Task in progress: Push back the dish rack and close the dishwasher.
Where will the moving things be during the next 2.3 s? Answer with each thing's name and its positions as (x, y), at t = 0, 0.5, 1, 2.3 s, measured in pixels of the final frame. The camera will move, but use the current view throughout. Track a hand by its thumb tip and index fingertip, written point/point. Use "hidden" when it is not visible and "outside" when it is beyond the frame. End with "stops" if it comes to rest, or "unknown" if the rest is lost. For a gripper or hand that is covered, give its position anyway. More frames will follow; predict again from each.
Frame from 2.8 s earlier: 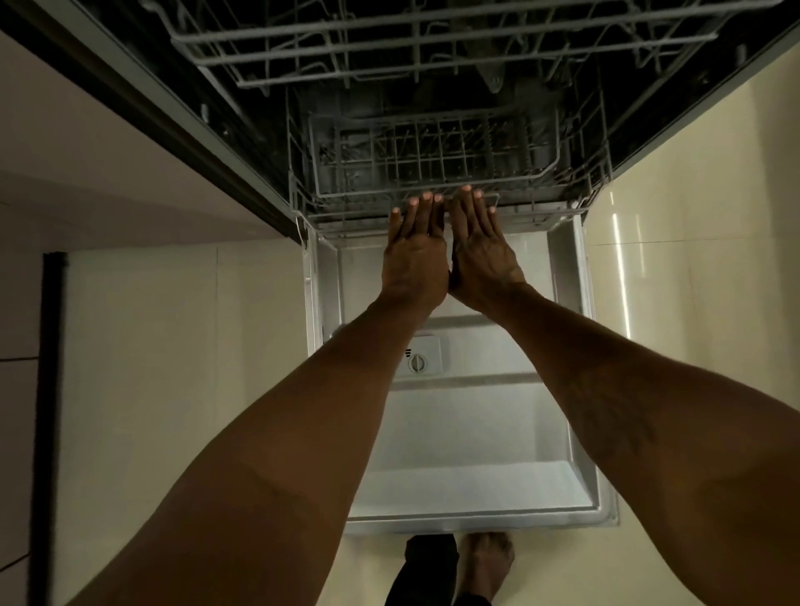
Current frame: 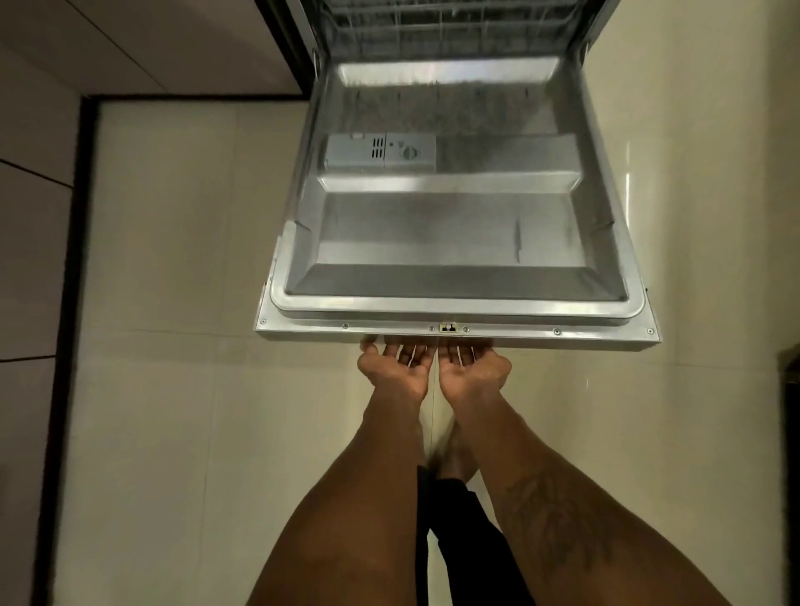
stainless steel dishwasher door: (452, 212) (477, 130) outside outside
left hand: (383, 333)/(404, 330) (335, 244)/(401, 234) outside outside
right hand: (479, 351)/(467, 334) (523, 254)/(498, 224) outside outside

